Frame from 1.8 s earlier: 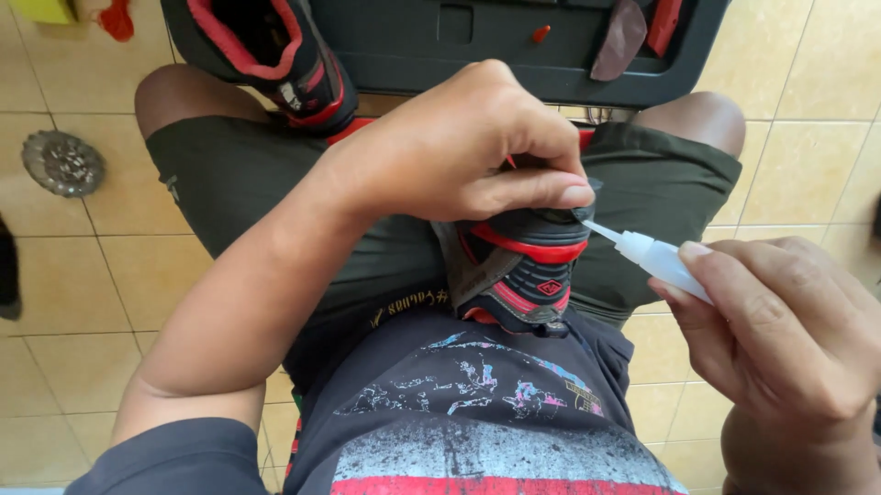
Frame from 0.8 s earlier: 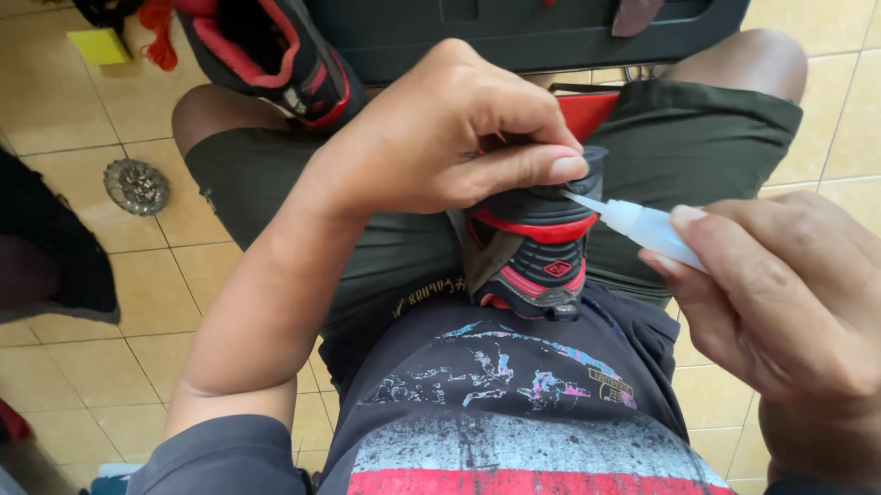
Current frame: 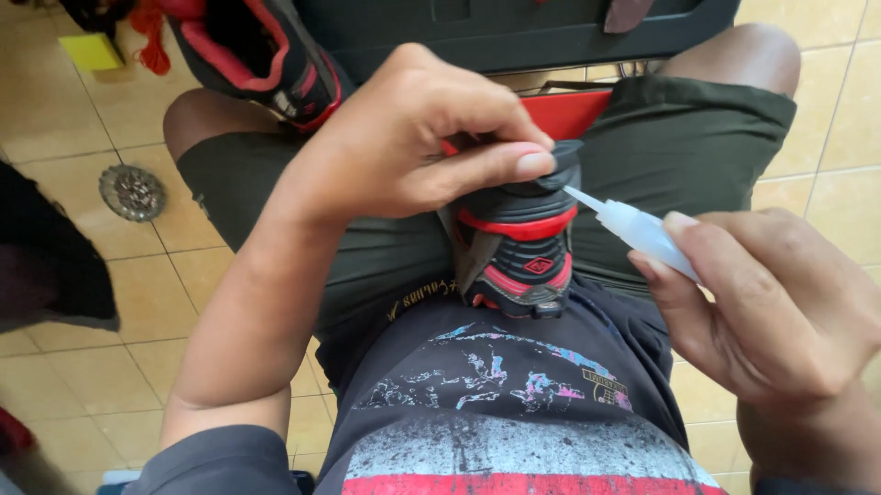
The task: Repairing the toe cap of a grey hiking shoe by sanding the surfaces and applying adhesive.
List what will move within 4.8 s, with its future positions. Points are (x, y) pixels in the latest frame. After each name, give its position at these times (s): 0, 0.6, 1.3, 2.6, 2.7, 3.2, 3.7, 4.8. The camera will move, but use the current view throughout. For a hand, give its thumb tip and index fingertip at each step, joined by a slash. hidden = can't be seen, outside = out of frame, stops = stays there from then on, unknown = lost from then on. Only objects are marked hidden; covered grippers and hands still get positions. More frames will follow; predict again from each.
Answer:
grey and red hiking shoe: (516, 231) (526, 231) (514, 244) (542, 236) (544, 236) (516, 236) (495, 248) (482, 253)
small translucent glue bottle: (647, 235) (668, 232) (767, 162) outside outside outside stops
left hand: (548, 166)/(539, 164) (546, 168)/(541, 160) (533, 202)/(534, 182) (548, 269)/(539, 182) (551, 271)/(543, 183) (530, 261)/(520, 175) (518, 261)/(515, 182) (507, 281)/(494, 237)
right hand: (651, 253)/(679, 226) (653, 248)/(680, 220) (747, 193)/(773, 145) outside outside outside (599, 168)/(581, 140) (515, 190)/(533, 171)

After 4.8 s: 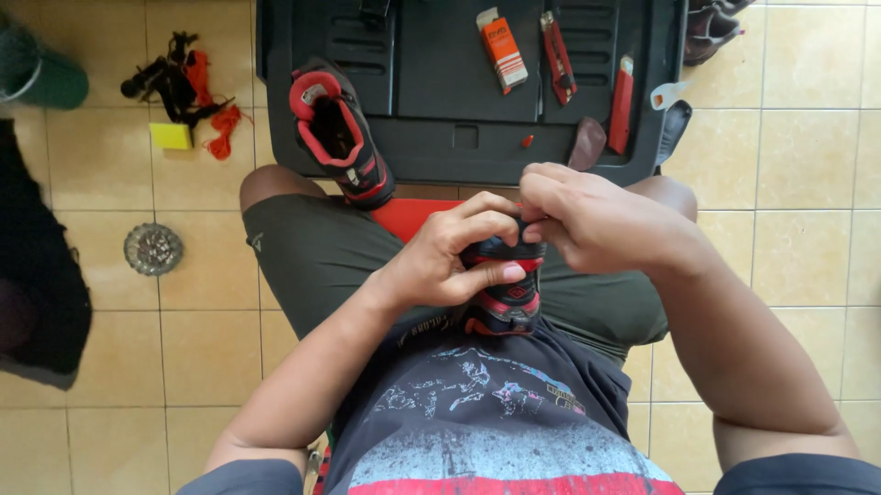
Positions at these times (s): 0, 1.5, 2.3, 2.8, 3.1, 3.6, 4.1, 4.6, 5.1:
grey and red hiking shoe: (504, 269) (491, 264) (490, 268) (488, 271) (484, 274) (490, 276) (491, 276) (489, 277) (503, 268)
left hand: (524, 276)/(517, 248) (507, 261)/(502, 240) (510, 266)/(508, 215) (492, 258)/(504, 212) (495, 262)/(506, 221) (500, 262)/(510, 223) (502, 244)/(514, 222) (493, 271)/(508, 219) (514, 252)/(525, 204)
right hand: (525, 237)/(538, 224) (515, 264)/(518, 242) (512, 271)/(519, 246) (515, 270)/(530, 244) (512, 273)/(516, 243) (517, 271)/(515, 248) (514, 271)/(511, 250) (515, 268)/(513, 249) (529, 259)/(532, 228)

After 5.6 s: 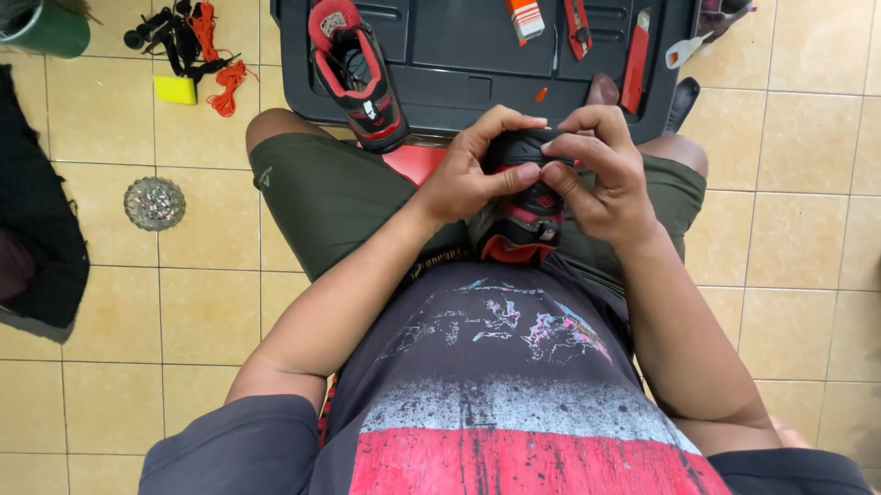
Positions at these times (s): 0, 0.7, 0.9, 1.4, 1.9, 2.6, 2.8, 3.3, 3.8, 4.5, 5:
left hand: (540, 177)/(544, 123) (518, 171)/(516, 119) (517, 181)/(515, 130) (522, 188)/(521, 134) (517, 190)/(515, 138) stops
right hand: (546, 163)/(546, 146) (529, 161)/(525, 145) (526, 171)/(524, 149) (529, 187)/(540, 154) (526, 184)/(538, 157) (550, 172)/(550, 164) (548, 171)/(562, 134) (541, 174)/(538, 151) (532, 174)/(538, 148) (525, 170)/(533, 146) (540, 177)/(545, 150)

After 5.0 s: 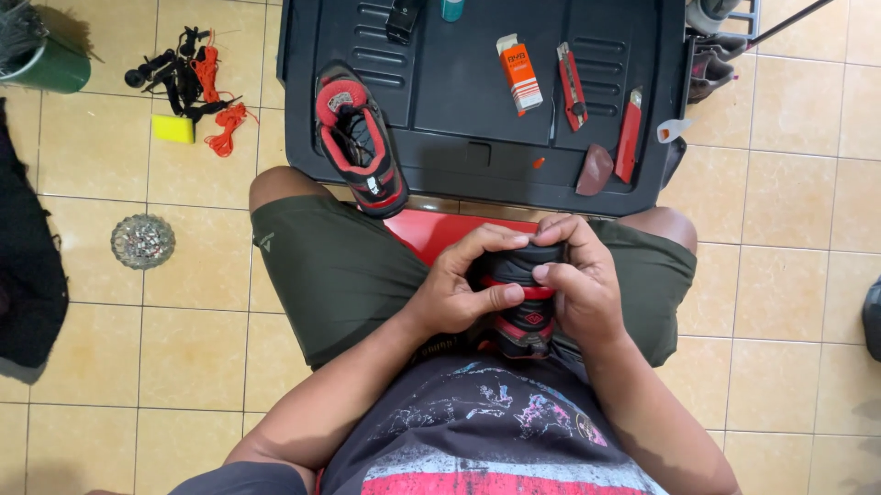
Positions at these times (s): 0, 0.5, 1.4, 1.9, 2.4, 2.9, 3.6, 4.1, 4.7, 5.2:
right hand: (542, 271)/(547, 243) (539, 273)/(545, 247) (550, 277)/(546, 247) (559, 276)/(545, 245) stops

